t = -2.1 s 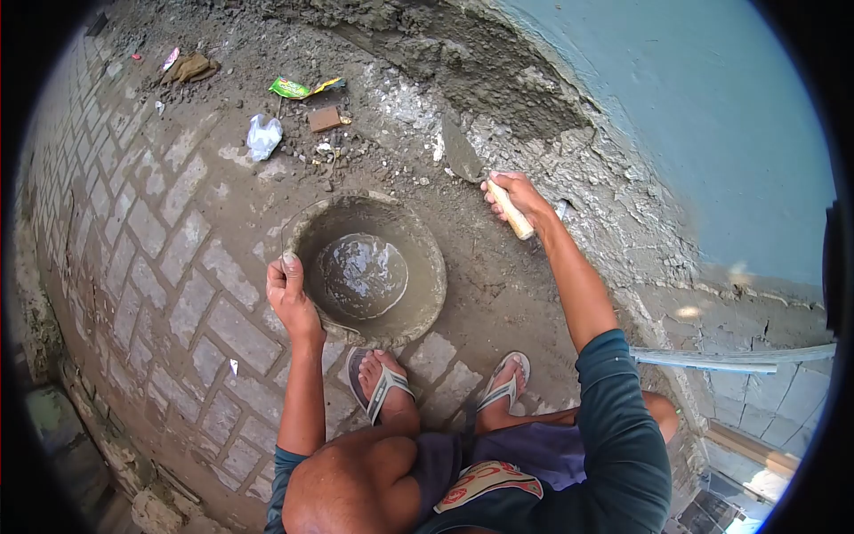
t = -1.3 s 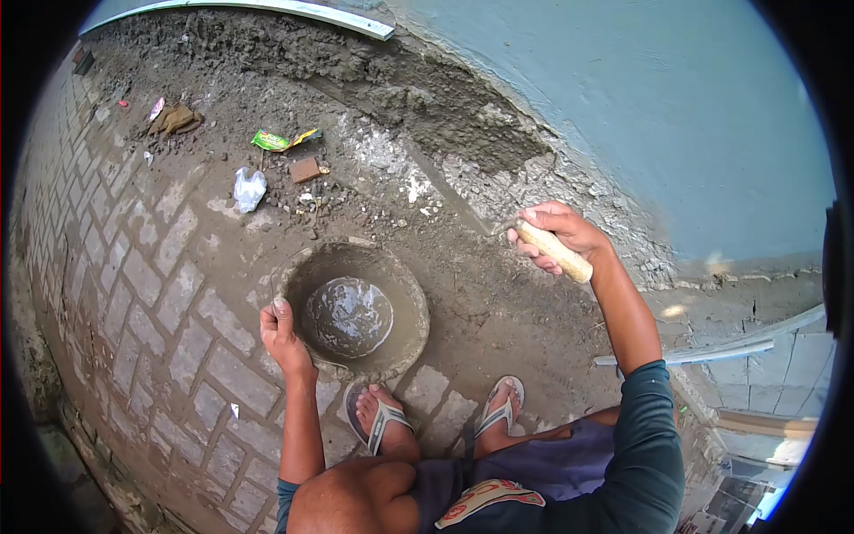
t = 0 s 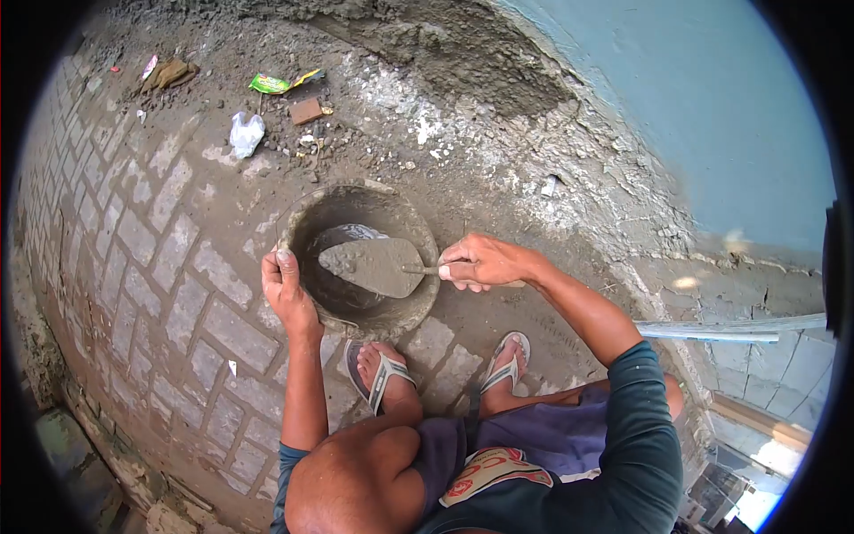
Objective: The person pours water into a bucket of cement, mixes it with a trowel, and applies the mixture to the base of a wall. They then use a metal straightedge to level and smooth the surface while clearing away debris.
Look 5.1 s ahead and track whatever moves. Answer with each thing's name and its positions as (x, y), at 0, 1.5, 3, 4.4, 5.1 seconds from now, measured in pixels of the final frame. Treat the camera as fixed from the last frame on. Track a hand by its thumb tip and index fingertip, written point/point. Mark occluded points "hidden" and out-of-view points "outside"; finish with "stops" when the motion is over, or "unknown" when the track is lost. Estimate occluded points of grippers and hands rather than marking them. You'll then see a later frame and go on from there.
trowel with wooden handle: (404, 268) (409, 274) (532, 162) (402, 279) (569, 170)
left hand: (283, 247)/(292, 252) (313, 233)/(315, 234) (270, 236)/(278, 250) (312, 244)/(314, 240) (287, 239)/(293, 255)
right hand: (445, 268)/(459, 277) (442, 277)/(459, 282) (554, 181)/(559, 198) (437, 268)/(458, 269) (611, 176)/(597, 194)

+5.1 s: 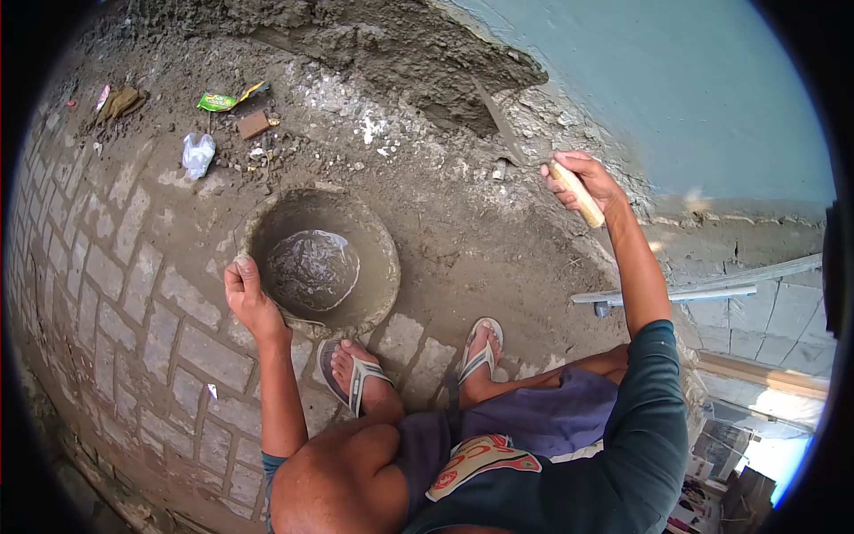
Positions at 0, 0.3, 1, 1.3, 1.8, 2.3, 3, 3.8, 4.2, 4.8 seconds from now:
cement-coated bucket: (322, 262) (327, 260) (327, 265) (300, 266) (294, 272) (297, 271) (300, 271) (298, 273) (293, 272) (320, 264)
trowel with wooden handle: (515, 150) (457, 171) (360, 282) (327, 268) (359, 38) (348, 96) (371, 72) (302, 111) (375, 68) (336, 245)
left hand: (243, 252)/(252, 268) (252, 240)/(261, 259) (273, 252)/(273, 246) (223, 274)/(234, 278) (223, 283)/(235, 285) (224, 284)/(235, 286) (226, 286)/(236, 282) (226, 284)/(238, 293) (223, 280)/(236, 285) (286, 247)/(270, 238)
right hand: (558, 151)/(546, 170) (519, 194)/(518, 190) (391, 270)/(413, 271) (374, 259)/(391, 264) (404, 29)/(392, 52) (368, 100)/(368, 112) (395, 81)/(396, 96) (349, 80)/(362, 108) (426, 62)/(418, 87) (386, 251)/(387, 243)

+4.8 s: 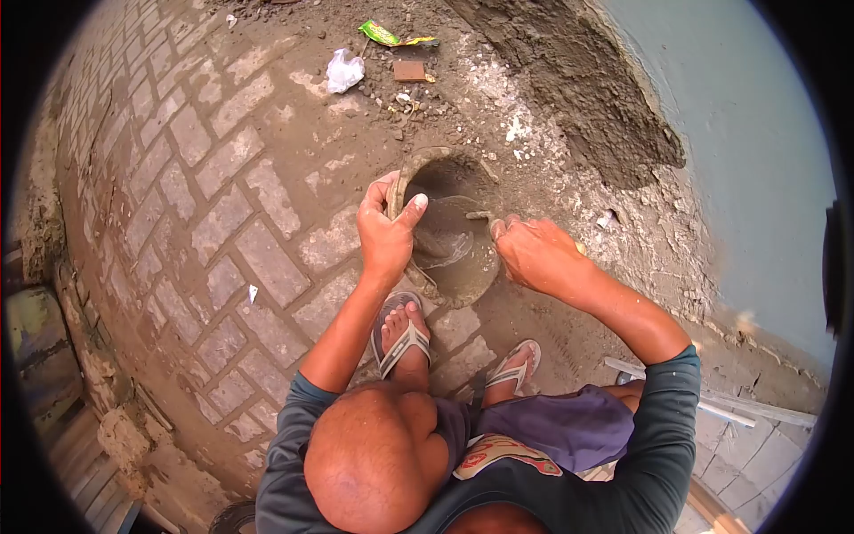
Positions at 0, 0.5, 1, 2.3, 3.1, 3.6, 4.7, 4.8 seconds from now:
cement-coated bucket: (447, 227) (442, 214) (387, 193) (416, 199) (349, 171) (334, 165) (240, 204) (250, 177)
trowel with wooden handle: (467, 218) (460, 248) (465, 176) (445, 172) (411, 105) (490, 23) (550, 40) (560, 45)
left hand: (424, 196)/(409, 181) (402, 197)/(384, 180) (326, 190)/(313, 184) (394, 189)/(372, 157) (292, 180)/(282, 170) (280, 178)/(268, 167) (171, 228)/(154, 211) (184, 196)/(169, 180)
right hand: (509, 243)/(513, 237) (496, 254)/(517, 264) (517, 194)/(533, 211) (473, 204)/(475, 198) (461, 107)/(467, 129) (527, 30)/(520, 47) (567, 57)/(562, 78) (580, 65)/(578, 85)

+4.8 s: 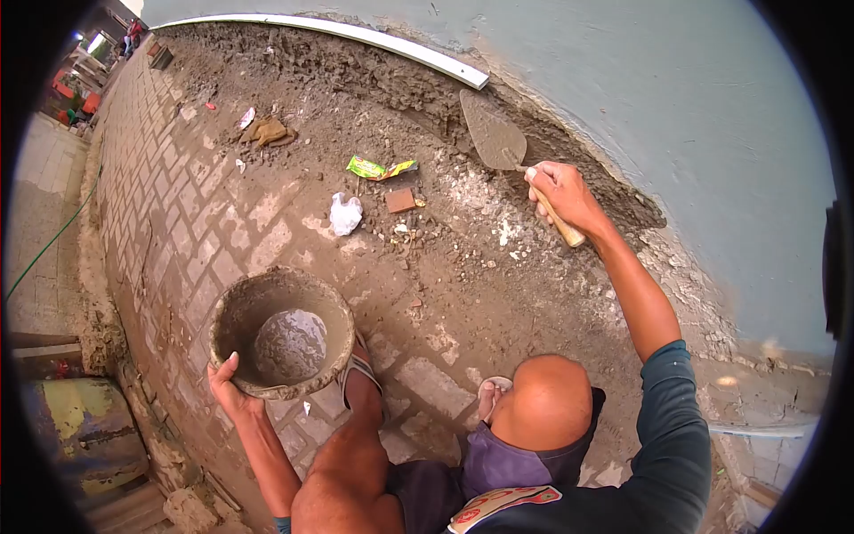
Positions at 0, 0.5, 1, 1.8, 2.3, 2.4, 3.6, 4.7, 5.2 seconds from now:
cement-coated bucket: (283, 334) (290, 274) (278, 264) (282, 270) (281, 270) (281, 269) (269, 269) (341, 247) (359, 255)
trowel with wooden handle: (506, 154) (362, 181) (388, 164) (406, 172) (403, 131) (406, 122) (372, 127) (360, 256) (400, 291)
left hand: (235, 353)/(221, 339) (254, 289)/(244, 279) (244, 264)/(237, 258) (243, 258)/(240, 249) (242, 260)/(238, 253) (242, 259)/(238, 253) (237, 260)/(233, 260) (307, 235)/(302, 239) (331, 239)/(324, 238)
right hand: (528, 169)/(535, 188) (395, 173)/(410, 194) (407, 157)/(415, 177) (419, 177)/(428, 194) (417, 137)/(426, 153) (419, 131)/(429, 147) (393, 119)/(394, 138) (385, 290)/(387, 276) (419, 300)/(436, 309)

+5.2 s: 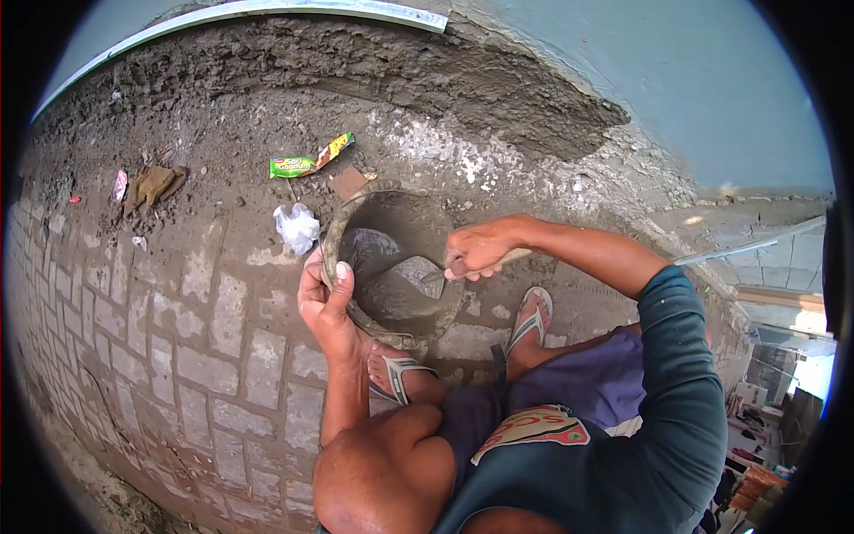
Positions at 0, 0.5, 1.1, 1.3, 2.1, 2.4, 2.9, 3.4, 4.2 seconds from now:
cement-coated bucket: (392, 264) (379, 263) (380, 260) (380, 261) (365, 272) (362, 273) (334, 266) (335, 278) (244, 289)
trowel with wooden handle: (427, 276) (441, 239) (504, 178) (482, 163) (412, 199) (458, 132) (358, 259) (368, 225) (272, 271)
left hand: (345, 263)/(336, 267) (309, 279)/(308, 267) (307, 265)/(308, 265) (311, 263)/(310, 262) (298, 278)/(297, 276) (299, 283)/(293, 282) (300, 295)/(276, 280) (305, 306)/(279, 291) (225, 341)/(198, 326)
right hand: (456, 275)/(472, 274) (488, 232)/(493, 248) (535, 174)/(534, 191) (505, 163)/(505, 176) (455, 176)/(459, 197) (506, 124)/(498, 146) (411, 269)/(410, 259) (410, 235)/(418, 219) (311, 258)/(334, 267)

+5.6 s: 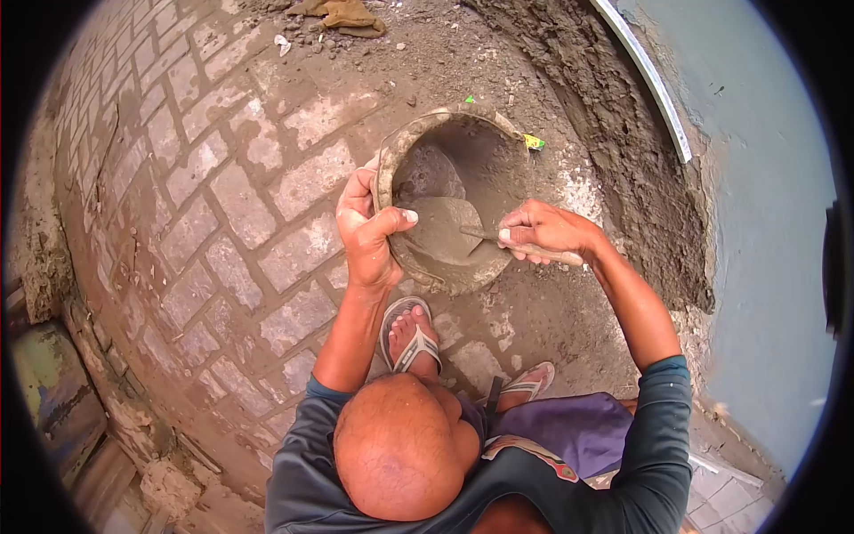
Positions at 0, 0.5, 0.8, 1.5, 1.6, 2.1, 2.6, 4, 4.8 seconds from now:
cement-coated bucket: (454, 200) (379, 159) (370, 152) (431, 172) (431, 174) (359, 147) (355, 133) (195, 253) (220, 193)
trowel with wooden handle: (462, 230) (441, 104) outside (470, 170) (462, 199) (395, 97) outside outside outside
left hand: (407, 208)/(389, 173) (315, 189)/(298, 147) (310, 179)/(293, 146) (394, 187)/(375, 154) (396, 188)/(373, 160) (301, 178)/(286, 147) (303, 157)/(287, 138) (146, 321)/(121, 292) (169, 240)/(162, 224)
right hand: (503, 232)/(518, 248) (499, 105)/(497, 131) outside/(549, 7) (509, 181)/(513, 182) (499, 198)/(516, 202) (445, 99)/(447, 122) outside/(492, 12) outside outside

